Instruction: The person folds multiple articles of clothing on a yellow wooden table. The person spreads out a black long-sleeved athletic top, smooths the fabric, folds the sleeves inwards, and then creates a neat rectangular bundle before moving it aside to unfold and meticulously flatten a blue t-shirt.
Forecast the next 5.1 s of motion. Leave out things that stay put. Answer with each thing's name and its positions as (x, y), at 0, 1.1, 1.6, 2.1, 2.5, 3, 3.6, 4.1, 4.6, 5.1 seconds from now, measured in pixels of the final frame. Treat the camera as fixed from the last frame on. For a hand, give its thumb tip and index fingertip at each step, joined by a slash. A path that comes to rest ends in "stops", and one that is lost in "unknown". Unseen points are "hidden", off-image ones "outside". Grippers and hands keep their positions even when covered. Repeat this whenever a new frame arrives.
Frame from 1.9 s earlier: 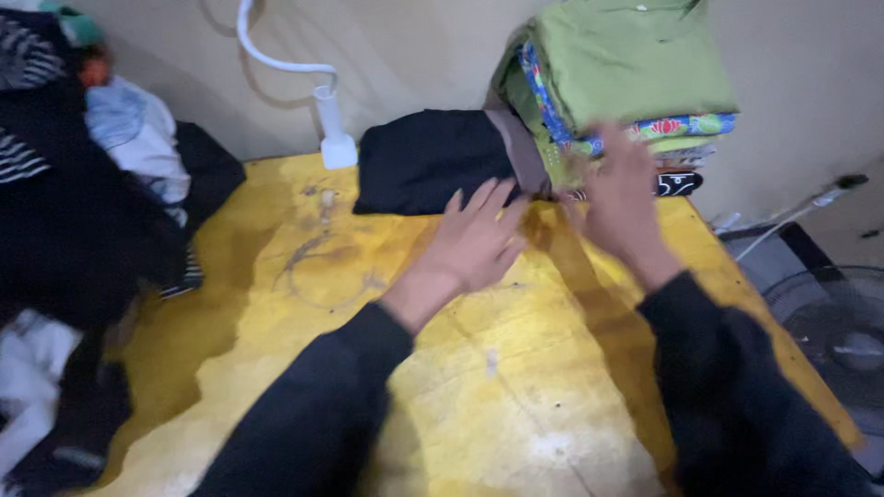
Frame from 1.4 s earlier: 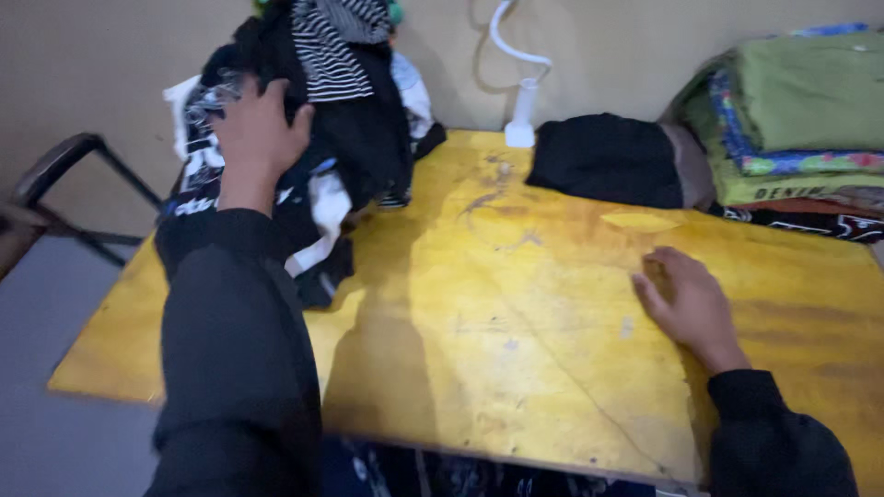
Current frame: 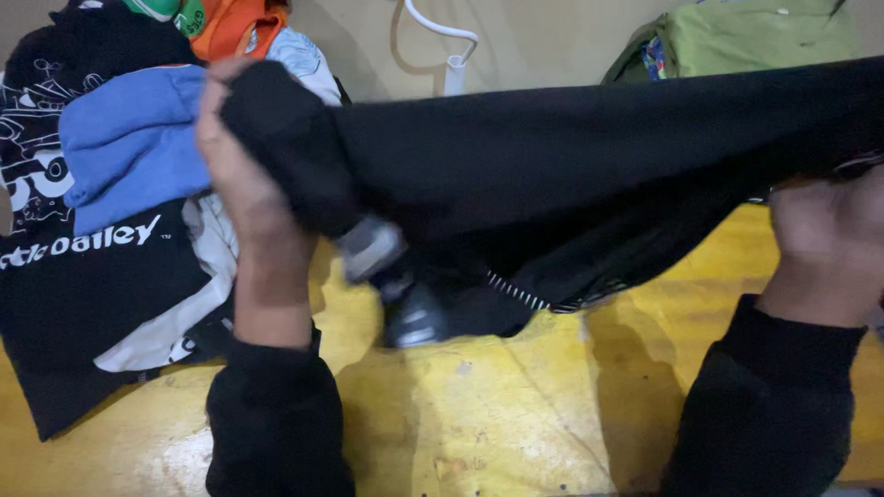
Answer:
black top with white-striped side panels: (525, 186) (505, 198) (550, 207) (518, 221) (511, 205) (541, 199) (470, 291) (544, 251) (525, 234) (483, 294)
left hand: (243, 105)/(254, 72) (522, 234)/(505, 169) (437, 165)/(371, 63) (384, 163)/(402, 164) (353, 154)/(388, 140) (358, 161)/(381, 114) (468, 219)/(464, 179) (325, 181)/(342, 135) (303, 137)/(309, 105) (436, 280)/(424, 235)
right hand: outside/(838, 65) (496, 325)/(490, 239) (824, 150)/(765, 122) (682, 135)/(683, 133) (700, 127)/(700, 128) (760, 132)/(729, 108) (537, 232)/(530, 192) (732, 210)/(740, 168) (674, 166)/(688, 132) (531, 281)/(536, 242)

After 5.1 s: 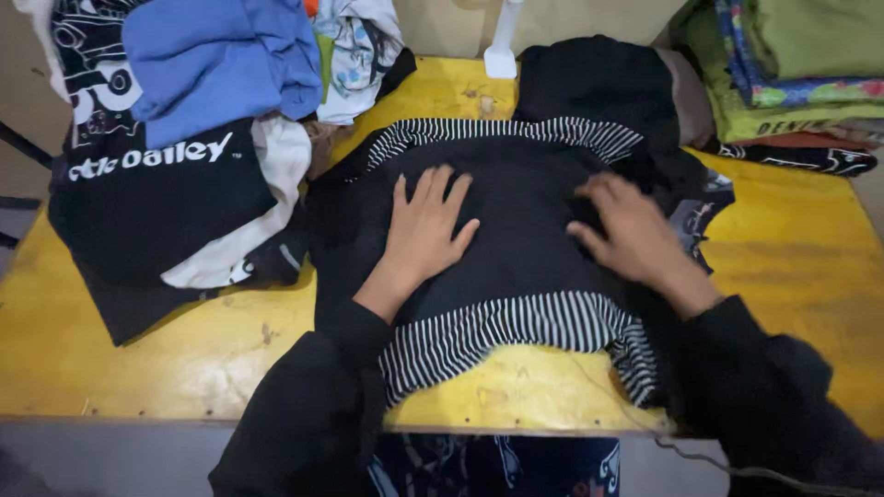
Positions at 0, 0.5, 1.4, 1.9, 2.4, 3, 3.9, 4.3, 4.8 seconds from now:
black top with white-striped side panels: (518, 242) (529, 250) (509, 247) (531, 246) (537, 247) (531, 274) (516, 262) (531, 258) (527, 259)
left hand: (472, 223)/(462, 176) (504, 278)/(501, 221) (397, 172)/(357, 107) (428, 209)/(408, 164) (468, 232)/(468, 200) (485, 367)/(507, 288) (413, 202)/(381, 150) stops
right hand: (571, 230)/(580, 191) (574, 233)/(582, 191) (576, 237)/(586, 195) (643, 211)/(650, 186) (653, 202)/(668, 176) (675, 225)/(670, 218) (607, 215)/(629, 169) (808, 185)/(809, 176) (784, 211)/(771, 198)

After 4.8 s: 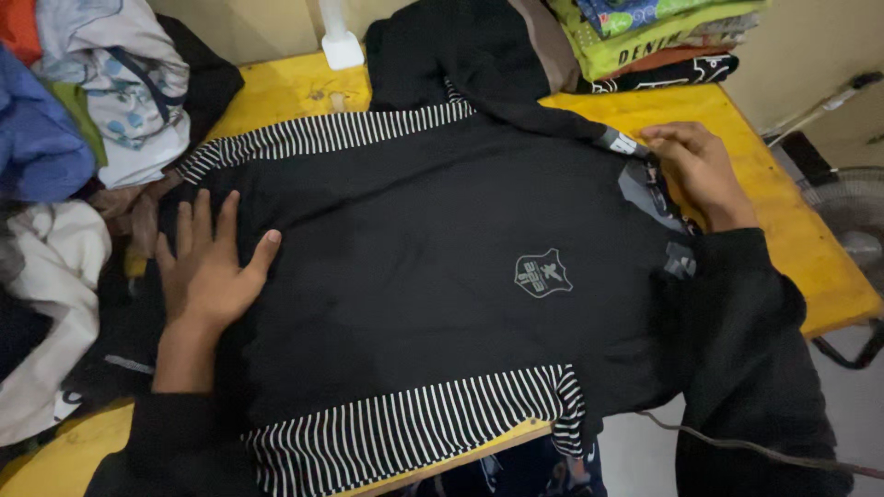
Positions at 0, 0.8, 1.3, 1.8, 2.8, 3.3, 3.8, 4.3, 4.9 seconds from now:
black top with white-striped side panels: (428, 262) (434, 268) (431, 264) (431, 267) (431, 265) (399, 275) stops
left hand: (275, 237)/(228, 192) (278, 237)/(230, 193) (280, 237)/(232, 196) (280, 237)/(231, 195) (280, 237)/(231, 195) (278, 235)/(228, 192) (269, 235)/(214, 193) (325, 243)/(290, 193) (331, 286)/(339, 260)
right hand: (662, 146)/(649, 135) (651, 130)/(661, 130) (704, 142)/(701, 139) (672, 172)/(679, 172) (680, 170)/(683, 173) (692, 139)/(687, 143) (527, 193)/(541, 139) unknown

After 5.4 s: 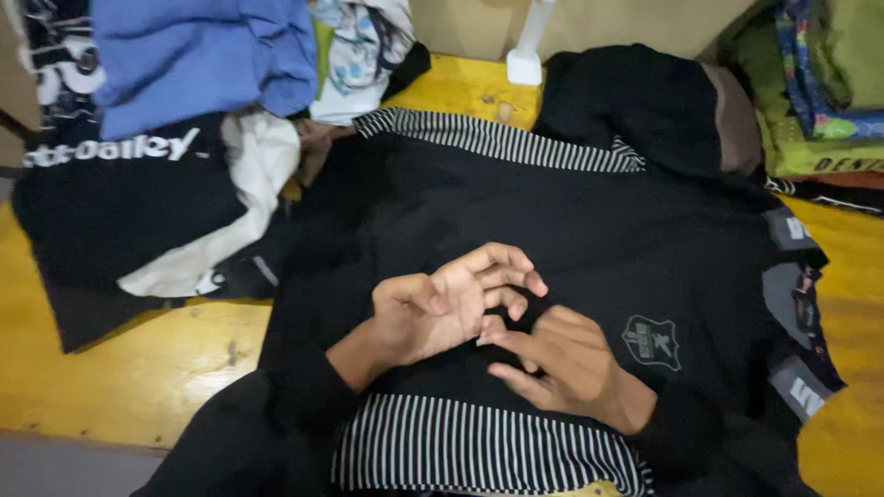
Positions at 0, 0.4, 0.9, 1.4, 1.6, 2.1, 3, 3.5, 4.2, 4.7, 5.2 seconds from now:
left hand: (434, 307)/(523, 266) (455, 318)/(543, 290) (446, 281)/(510, 251) (502, 317)/(517, 271) (515, 306)/(511, 265) (521, 307)/(503, 287) (521, 312)/(496, 307) (520, 316)/(491, 311) (524, 316)/(502, 295) (529, 333)/(520, 329) (521, 331)/(500, 309)
right hand: (494, 364)/(497, 336) (488, 358)/(491, 342) (521, 308)/(517, 297) (527, 300)/(525, 293) (530, 300)/(529, 290) (526, 309)/(523, 302) (529, 312)/(527, 302) (531, 311)/(528, 303) (534, 318)/(535, 311) (534, 330)/(535, 318) (532, 330)/(531, 320)

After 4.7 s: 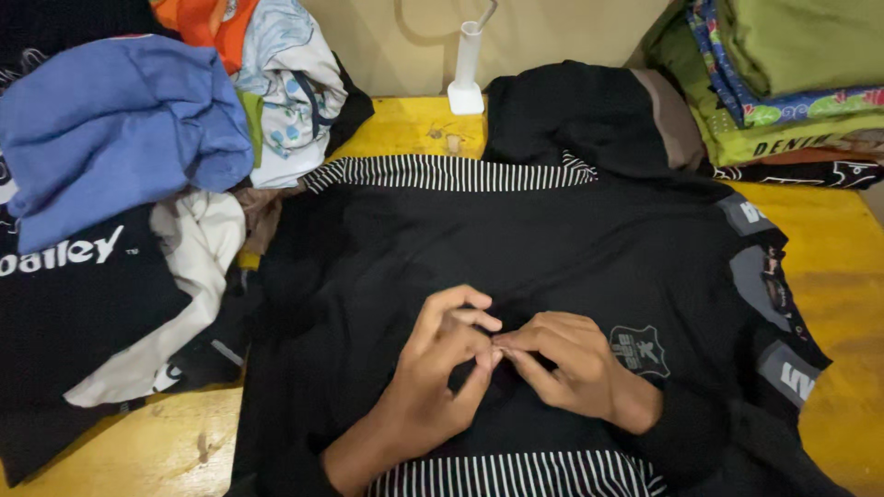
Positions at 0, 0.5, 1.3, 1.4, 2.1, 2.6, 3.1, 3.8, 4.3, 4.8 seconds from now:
left hand: (499, 360)/(487, 358) (492, 357)/(467, 339) (487, 329)/(476, 268) (491, 328)/(482, 266) (486, 311)/(477, 267) (485, 309)/(476, 258) (480, 304)/(472, 254) (453, 294)/(443, 253) (467, 322)/(466, 265) (371, 243)/(351, 203)
right hand: (505, 354)/(503, 342) (502, 355)/(499, 345) (510, 315)/(524, 285) (509, 317)/(522, 286) (510, 331)/(506, 282) (527, 307)/(527, 273) (518, 313)/(516, 280) (576, 252)/(578, 225) (530, 300)/(525, 264) (547, 282)/(544, 244)

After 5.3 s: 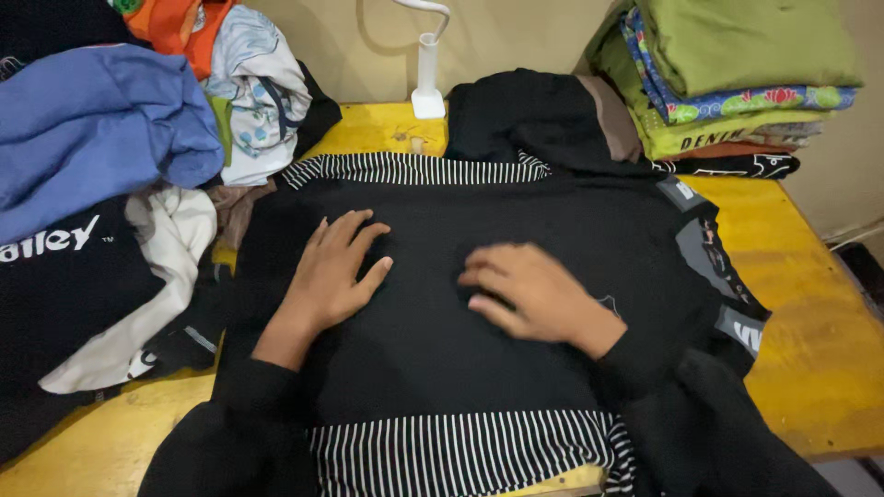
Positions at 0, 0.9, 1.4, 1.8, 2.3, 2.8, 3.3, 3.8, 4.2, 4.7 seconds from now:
black top with white-striped side panels: (477, 290) (477, 290) (477, 290) (477, 290) (477, 290) (482, 308) (473, 371) outside (476, 182) (475, 307)
left hand: (387, 261)/(381, 227) (336, 226)/(316, 193) (321, 241)/(307, 204) (354, 254)/(363, 219) (399, 277)/(399, 240) (357, 232)/(337, 210) (322, 319)/(316, 269) unknown
right hand: (485, 298)/(476, 271) (591, 199)/(606, 173) (523, 250)/(523, 230) (498, 277)/(492, 244) (584, 189)/(592, 159) (572, 205)/(589, 195) (710, 331)/(700, 283) (730, 188)/(720, 163) (747, 291)/(714, 265) (687, 303)/(684, 272)

